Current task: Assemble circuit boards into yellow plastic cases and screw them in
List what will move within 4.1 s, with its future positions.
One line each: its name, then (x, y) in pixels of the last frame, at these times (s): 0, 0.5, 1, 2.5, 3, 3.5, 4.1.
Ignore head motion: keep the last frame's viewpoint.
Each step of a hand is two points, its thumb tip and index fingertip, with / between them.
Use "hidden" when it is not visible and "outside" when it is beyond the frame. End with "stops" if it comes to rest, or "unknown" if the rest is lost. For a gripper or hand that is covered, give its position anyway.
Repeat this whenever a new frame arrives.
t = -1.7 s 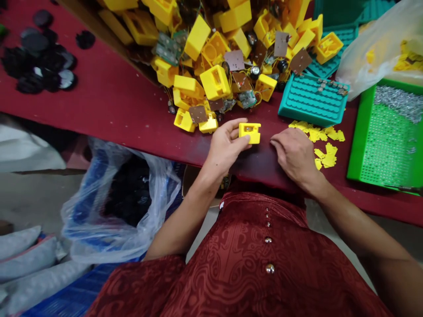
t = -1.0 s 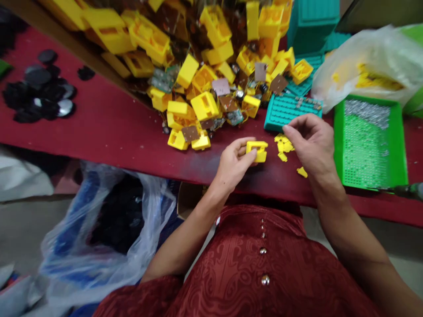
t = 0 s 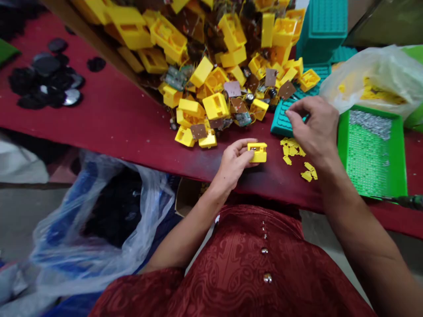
yellow plastic case: (257, 152) (260, 150) (262, 150) (275, 162) (284, 163) (291, 163) (289, 162)
small silver button batteries: (288, 112) (261, 149) hidden (279, 158) hidden hidden (286, 159)
left hand: (256, 151)/(256, 142) (261, 154)/(258, 141) (263, 157)/(262, 142) (282, 160)/(274, 151) (290, 164)/(283, 152) (299, 164)/(288, 153) (297, 166)/(288, 151)
right hand: (284, 113)/(282, 115) (263, 148)/(263, 152) (265, 151)/(266, 157) (292, 161)/(287, 161) (281, 175)/(279, 170) (299, 168)/(286, 174) (295, 169)/(282, 169)

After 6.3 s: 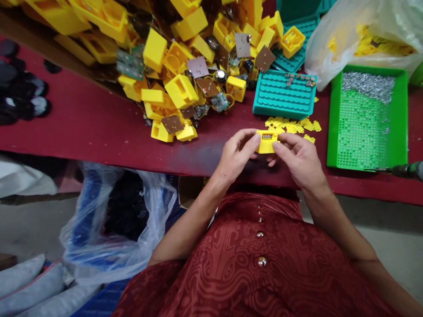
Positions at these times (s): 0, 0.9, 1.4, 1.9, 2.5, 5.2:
yellow plastic case: (267, 142) (258, 141) (252, 134) (252, 134) (249, 140) (273, 155)
grey electric screwdriver: (415, 170) (415, 170) (415, 170) (415, 170) hidden (402, 141)
small silver button batteries: (267, 137) (262, 135) (260, 134) (267, 137) (279, 141) hidden
left hand: (264, 134)/(265, 136) (261, 144)/(262, 127) (257, 137)/(259, 130) (260, 135)/(259, 127) (244, 132)/(261, 131) (271, 143)/(283, 140)
right hand: (266, 143)/(267, 140) (258, 140)/(255, 129) (260, 137)/(248, 134) (254, 139)/(251, 134) (271, 135)/(270, 131) unknown

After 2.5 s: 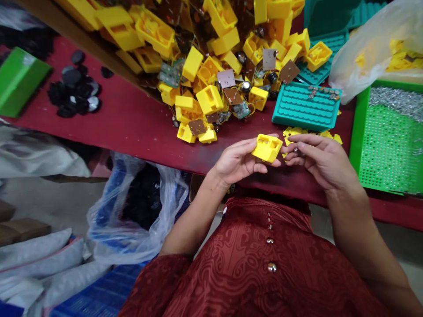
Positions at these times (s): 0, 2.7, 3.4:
yellow plastic case: (267, 148) (289, 165) (294, 167)
left hand: (263, 141)/(279, 140) (288, 153)/(301, 151) (299, 156)/(302, 156)

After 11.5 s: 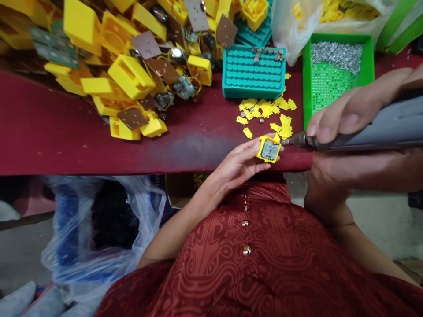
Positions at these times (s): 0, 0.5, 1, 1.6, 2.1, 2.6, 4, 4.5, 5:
yellow plastic case: (269, 150) (254, 134) (237, 117) (218, 110) (226, 112) (234, 113) hidden outside hidden
brown and green circuit board: (269, 150) (254, 134) (247, 131) (239, 127) (236, 131) (243, 137) hidden outside hidden
grey electric screwdriver: hidden (380, 106) outside stops
left hand: (265, 142)/(276, 137) (250, 123)/(261, 119) (252, 124)/(242, 99) (224, 110)/(222, 88) (218, 107)/(234, 96) (238, 108)/(239, 108) (240, 116)/(236, 119) (245, 119)/(237, 122) (206, 90)/(211, 109)

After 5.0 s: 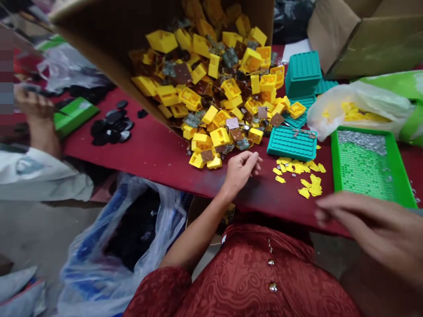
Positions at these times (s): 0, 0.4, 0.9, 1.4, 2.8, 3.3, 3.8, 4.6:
yellow plastic case: (220, 137) (220, 136) (226, 148) (243, 172) (226, 172) (233, 180) (252, 183) (253, 182)
circuit board with wired buzzer: hidden (241, 144) (241, 145) (260, 164) (255, 155) (252, 174) (269, 174) (269, 180)
left hand: (260, 152)/(259, 162) (228, 146)/(215, 125) (228, 155)/(224, 140) (248, 176)/(243, 163) (232, 175)/(229, 165) (231, 169)/(243, 178) (250, 174)/(262, 181) (260, 187)/(254, 175)

